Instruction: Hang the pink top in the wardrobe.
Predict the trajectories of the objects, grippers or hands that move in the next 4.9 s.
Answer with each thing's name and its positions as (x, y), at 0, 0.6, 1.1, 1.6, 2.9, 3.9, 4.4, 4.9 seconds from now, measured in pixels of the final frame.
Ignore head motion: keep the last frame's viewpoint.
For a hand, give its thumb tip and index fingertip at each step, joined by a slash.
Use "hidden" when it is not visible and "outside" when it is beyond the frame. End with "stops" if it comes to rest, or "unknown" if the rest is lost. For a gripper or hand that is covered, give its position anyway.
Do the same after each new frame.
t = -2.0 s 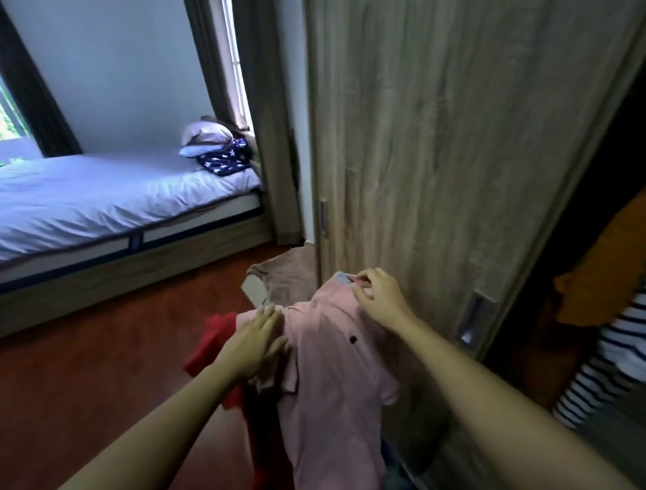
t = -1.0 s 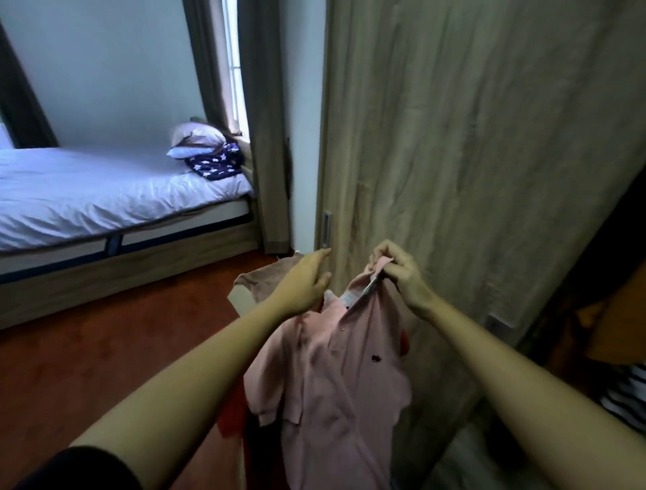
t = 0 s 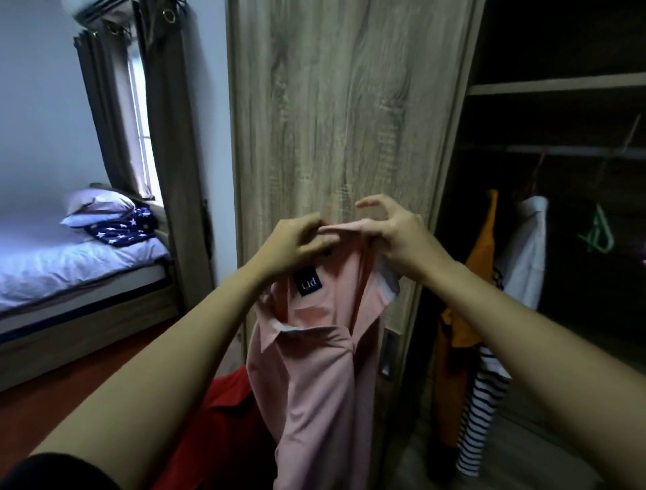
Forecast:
pink polo shirt: (321, 374) (367, 382) (378, 376) (382, 371) outside outside outside outside
green plastic hanger: (600, 224) (600, 224) (600, 224) (600, 224) (600, 224) (615, 194) (594, 187) (575, 220)
left hand: (337, 239)/(323, 240) (305, 274)/(299, 268) (343, 267)/(344, 272) (342, 256)/(341, 242) (585, 232)/(568, 223) (609, 208)/(593, 210) (586, 200)/(577, 204) (567, 224)/(552, 238)
right hand: (369, 241)/(354, 234) (450, 276)/(438, 270) (475, 306)/(471, 273) (483, 289)/(484, 275) outside outside outside outside

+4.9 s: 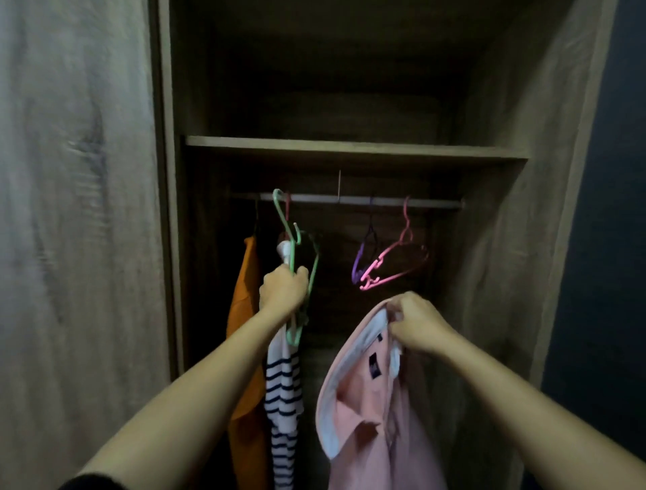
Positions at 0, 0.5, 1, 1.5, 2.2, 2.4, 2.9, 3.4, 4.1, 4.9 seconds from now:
pink polo shirt: (382, 424) (357, 453) (358, 473) (392, 489) (391, 489) outside outside outside (335, 482) (288, 454)
green plastic hanger: (300, 265) (244, 320) (291, 393) (288, 363) (343, 353) (361, 355) (341, 341) (347, 331) (329, 325) (279, 297)
left hand: (296, 268)/(291, 282) (182, 344)/(169, 371) (264, 412)/(247, 410) (263, 375)/(247, 361) (263, 454)/(273, 419) (250, 447)/(270, 414) (321, 392)/(328, 346) (272, 363)/(240, 367) (242, 364)/(238, 358) (178, 340)/(147, 352)
right hand: (394, 326)/(388, 326) (383, 328)/(372, 326) (343, 347)/(331, 331) (313, 325)/(345, 306) (376, 330)/(402, 318) (393, 337)/(415, 333) (356, 331)/(392, 338) (397, 331)/(413, 325) (408, 318)/(405, 307) (449, 351)/(449, 350)

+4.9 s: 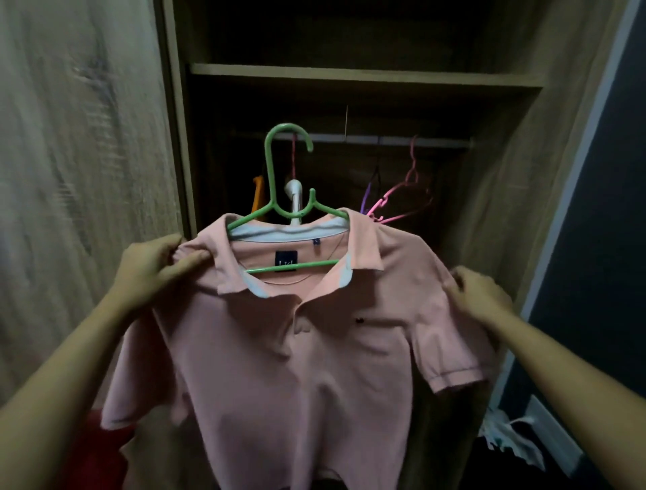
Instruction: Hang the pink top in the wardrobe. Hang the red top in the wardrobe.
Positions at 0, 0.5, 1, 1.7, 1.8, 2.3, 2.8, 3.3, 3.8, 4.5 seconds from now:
pink polo shirt: (301, 354) (279, 374) (335, 356) (345, 267) (338, 260) (317, 268) (323, 280) (333, 282) (337, 296) (337, 296)
green plastic hanger: (290, 224) (311, 236) (350, 209) (333, 154) (327, 150) (322, 158) (325, 162) (327, 160) (320, 163) (320, 163)
pink plastic hanger: (400, 200) (400, 200) (400, 200) (400, 200) (400, 200) (400, 200) (398, 190) (415, 192) (425, 199) (425, 199)
left hand: (202, 256)/(174, 269) (248, 283)/(214, 293) (289, 227)/(280, 229) (299, 208)/(292, 195) (305, 207)/(298, 192) (311, 203)/(303, 187) (339, 206)/(339, 193) (338, 208)/(336, 194) (305, 194)/(295, 179) outside
right hand: (445, 278)/(445, 278) (292, 227)/(283, 246) (325, 221)/(323, 232) (331, 181)/(327, 172) (325, 176)/(321, 170) (310, 179)/(309, 179) (334, 191)/(340, 197) (366, 218)/(372, 217) (339, 169)/(336, 166) (44, 380)/(60, 375)

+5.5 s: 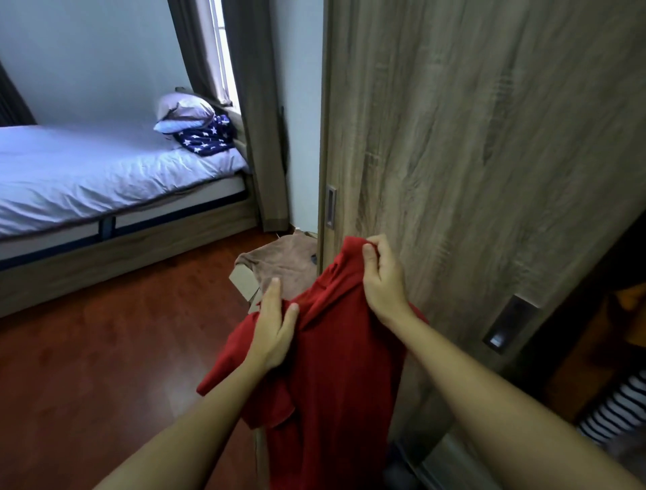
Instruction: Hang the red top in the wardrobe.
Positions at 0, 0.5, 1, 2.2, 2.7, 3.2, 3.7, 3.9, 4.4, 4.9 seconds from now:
red polo shirt: (328, 369) (335, 405) outside outside outside outside outside outside hidden hidden
left hand: (293, 301)/(273, 277) (335, 260)/(348, 237) (407, 259)/(357, 234) (505, 257)/(559, 243) (591, 213)/(632, 192) (587, 236)/(616, 236) outside outside outside outside
right hand: (365, 243)/(358, 250) (392, 115)/(387, 133) outside outside outside outside outside unknown

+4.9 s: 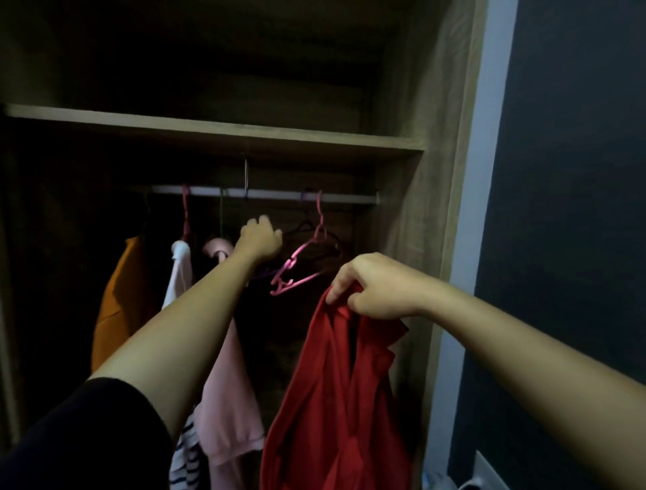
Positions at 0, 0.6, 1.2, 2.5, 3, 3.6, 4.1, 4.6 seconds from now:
red polo shirt: (338, 404) (329, 383) (296, 485) hidden outside hidden hidden hidden
purple plastic hanger: (288, 242) (285, 225) (166, 244) (46, 409) (150, 449) (107, 428) (91, 396) (58, 383)
left hand: (278, 230)/(261, 223) (266, 235)/(264, 230) (110, 251)/(113, 252) outside outside outside outside outside
right hand: (356, 296)/(320, 300) (339, 297)/(311, 298) (325, 326)/(307, 321) (44, 335)/(136, 329) (156, 423)/(218, 407) (92, 384)/(162, 376) (205, 376)/(205, 375) (220, 372)/(199, 371)

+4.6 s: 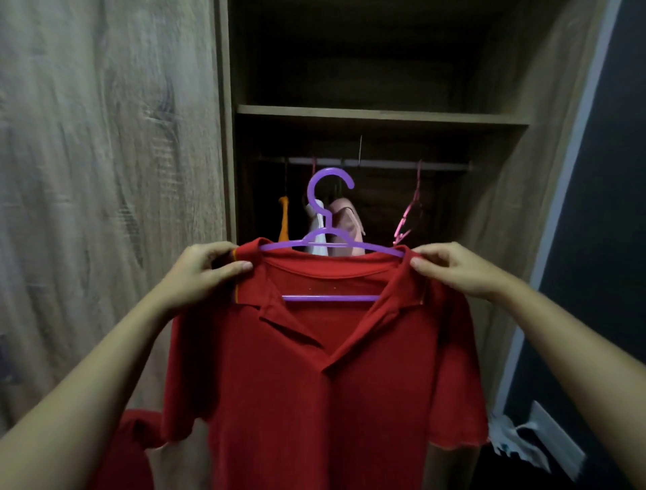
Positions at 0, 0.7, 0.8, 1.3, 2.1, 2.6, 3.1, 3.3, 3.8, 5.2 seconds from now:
red polo shirt: (325, 374) (385, 344) (397, 342) (420, 287) (433, 251) (427, 259) (427, 259) (427, 259) hidden hidden
purple plastic hanger: (329, 261) (394, 261) (400, 256) (382, 228) (378, 183) (377, 179) (377, 179) (377, 179) hidden hidden
pink plastic hanger: (409, 214) (409, 214) (409, 214) (414, 212) (432, 213) (439, 217) (439, 217) (439, 217) hidden hidden
red top with gold print: (126, 455) (126, 455) (126, 455) (126, 455) (126, 455) (126, 455) (126, 455) (126, 455) (126, 455) (64, 395)
left hand: (253, 267)/(254, 261) (384, 283)/(372, 290) (399, 281)/(387, 292) (395, 243)/(388, 255) (395, 202)/(385, 206) (371, 234)/(356, 209) (359, 307)/(342, 300) (325, 312)/(307, 302) (77, 479)/(39, 465) (84, 360)/(54, 321)
right hand: (408, 263)/(395, 262) (429, 243)/(436, 226) (432, 231)/(441, 221) (392, 213)/(413, 208) (426, 211)/(429, 202) (393, 242)/(408, 216) (389, 299)/(408, 274) (365, 292)/(377, 267) (131, 440)/(144, 404) (139, 281)/(112, 275)

